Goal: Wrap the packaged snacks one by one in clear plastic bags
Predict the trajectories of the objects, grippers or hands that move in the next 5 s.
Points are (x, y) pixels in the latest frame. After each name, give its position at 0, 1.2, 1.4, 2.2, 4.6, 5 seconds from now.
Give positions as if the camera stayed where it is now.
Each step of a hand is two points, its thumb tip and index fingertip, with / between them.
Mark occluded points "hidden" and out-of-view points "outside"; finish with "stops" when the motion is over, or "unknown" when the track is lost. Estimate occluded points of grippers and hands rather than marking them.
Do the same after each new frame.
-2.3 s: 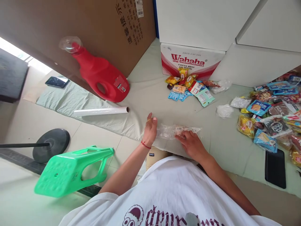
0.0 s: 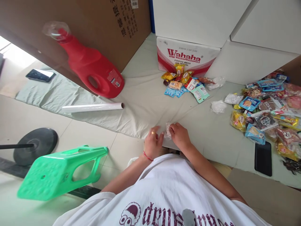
pink and white snack packet: (168, 131) (179, 122) (183, 130) (185, 143) (257, 110) (257, 110)
clear plastic wrap: (168, 131) (179, 122) (183, 130) (185, 143) (257, 110) (257, 110)
clear plastic wrap: (233, 99) (233, 99) (233, 99) (233, 99) (234, 100) (186, 131)
left hand: (163, 134)/(162, 130) (169, 130)/(172, 126) (173, 127)/(173, 121) (186, 141)/(185, 139) (140, 117)/(142, 116) (180, 128)/(179, 128)
right hand: (171, 128)/(169, 130) (183, 127)/(180, 122) (188, 126)/(186, 124) (186, 141)/(184, 140) (228, 104)/(228, 105) (189, 134)/(188, 133)

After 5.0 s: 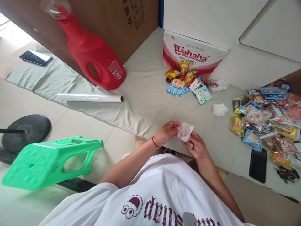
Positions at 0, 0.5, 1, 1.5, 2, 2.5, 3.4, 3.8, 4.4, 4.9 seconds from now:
clear plastic wrap: (185, 131) (187, 127) (184, 126) (187, 133) (189, 136) (184, 139) (188, 130) (186, 131) (184, 128) (184, 125)
left hand: (180, 127)/(178, 127) (177, 123)/(173, 126) (178, 125)/(176, 126) (184, 132)/(180, 126) (177, 126)/(174, 127) (181, 131)/(179, 130) (168, 116)/(166, 120) (164, 121)/(160, 119) (184, 135)/(187, 135) (178, 133)/(179, 133)
right hand: (188, 134)/(187, 133) (198, 133)/(197, 133) (185, 133)/(183, 133) (189, 135)/(189, 135) (198, 135)/(198, 135) (189, 132)/(188, 131) (213, 133)/(212, 134) (210, 135)/(209, 136) (207, 137)/(205, 137) (202, 137)/(203, 133)

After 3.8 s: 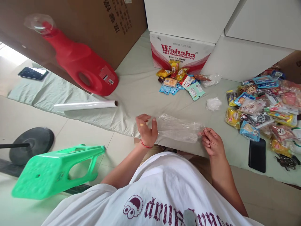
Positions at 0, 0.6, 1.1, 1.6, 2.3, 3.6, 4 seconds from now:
clear plastic wrap: (180, 129) (178, 125) (178, 122) (177, 119) (179, 116) (171, 122) (170, 128)
left hand: (158, 120)/(153, 119) (180, 132)/(183, 133) (174, 131)/(176, 131) (184, 144)/(183, 133) (184, 128)/(186, 130) (178, 132)/(175, 132) (145, 138)/(146, 138)
right hand: (204, 130)/(205, 131) (201, 132)/(200, 133) (196, 133)/(199, 129) (197, 134)/(197, 129) (195, 131)/(194, 131) (185, 127)/(187, 124) (191, 125)/(191, 126)

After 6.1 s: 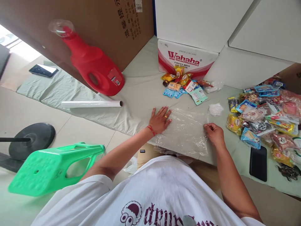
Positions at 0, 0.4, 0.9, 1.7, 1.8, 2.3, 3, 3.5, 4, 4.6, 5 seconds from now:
clear plastic wrap: (184, 131) (184, 131) (184, 131) (184, 131) (184, 131) (184, 131) (184, 131) (185, 132) (186, 124) (186, 122) (184, 121)
mint green snack packet: (199, 96) (198, 96) (205, 107) (180, 125) (178, 124) (187, 122) (186, 131) (188, 129) stops
left hand: (170, 119)/(171, 111) (169, 120)/(170, 111) (169, 120)/(170, 111) (169, 120)/(170, 111) (169, 120)/(170, 111) (169, 120)/(170, 110) (166, 118)/(166, 108) (162, 149)/(168, 145) (164, 125)/(162, 129) (165, 119)/(164, 121) (162, 116)/(160, 109)
right hand: (206, 125)/(206, 127) (197, 105)/(201, 100) (210, 105)/(209, 107) (188, 129)/(184, 122) (179, 131)/(177, 121) (189, 127)/(183, 119) (182, 140)/(181, 128) (202, 155)/(200, 149) (206, 132)/(204, 132) (190, 137)/(185, 132) (191, 129)/(189, 122)

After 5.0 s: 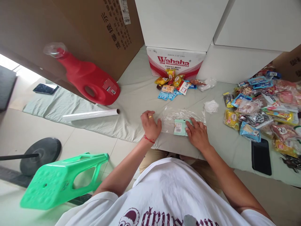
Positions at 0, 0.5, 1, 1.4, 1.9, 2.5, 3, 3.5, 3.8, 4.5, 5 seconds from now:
clear plastic wrap: (182, 122) (184, 121) (183, 124) (183, 127) (180, 128) (177, 129) (187, 130) (189, 132) (188, 132) (182, 126) (184, 125)
mint green snack packet: (182, 127) (184, 126) (184, 128) (182, 129) (176, 129) (178, 129) (182, 128) (184, 130) (184, 130) (181, 126) (183, 126)
left hand: (158, 119)/(155, 113) (177, 127)/(178, 123) (177, 128)/(178, 122) (178, 129)/(181, 122) (166, 124)/(167, 115) (158, 120)/(156, 121) (175, 123)/(176, 123) (182, 131)/(184, 127) (181, 133)/(185, 127) (179, 132)/(185, 128) (184, 135)/(187, 124)
right hand: (188, 129)/(186, 122) (194, 125)/(191, 120) (183, 114)/(185, 108) (183, 116)/(182, 116) (182, 130)/(174, 127) (183, 132)/(172, 128) (178, 140)/(175, 132) (199, 128)/(203, 125) (196, 130)/(198, 132) (173, 137)/(174, 127) (195, 143)/(192, 141)

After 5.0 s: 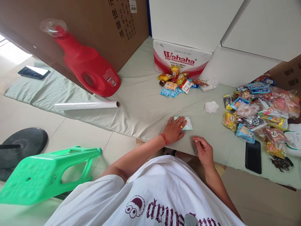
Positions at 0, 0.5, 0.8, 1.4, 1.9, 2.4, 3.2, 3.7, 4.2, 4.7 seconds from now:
clear plastic wrap: (185, 123) (188, 127) (194, 136) (226, 138) (228, 131) (225, 132) stops
mint green snack packet: (185, 123) (188, 127) (194, 136) (226, 138) (228, 131) (225, 132) stops
clear plastic wrap: (212, 107) (212, 107) (212, 107) (212, 107) (212, 107) (212, 107) (212, 107) (212, 107) (191, 97) (183, 100)
light blue snack packet: (245, 133) (245, 133) (245, 133) (245, 133) (243, 128) (242, 127) hidden hidden (234, 125) (234, 125)
left hand: (184, 133)/(187, 122) (188, 128)/(188, 128) (188, 140)/(186, 137) (150, 125)/(152, 124) (152, 125)/(154, 124) (141, 111)/(143, 109) (142, 104)/(142, 98) (141, 105)/(142, 99) (177, 97)/(178, 94) (177, 98)/(175, 101)
right hand: (196, 140)/(192, 139) (196, 134)/(191, 128) (197, 138)/(195, 136) (232, 137)/(233, 134) (235, 133)/(235, 128) (240, 132)/(239, 129) unknown

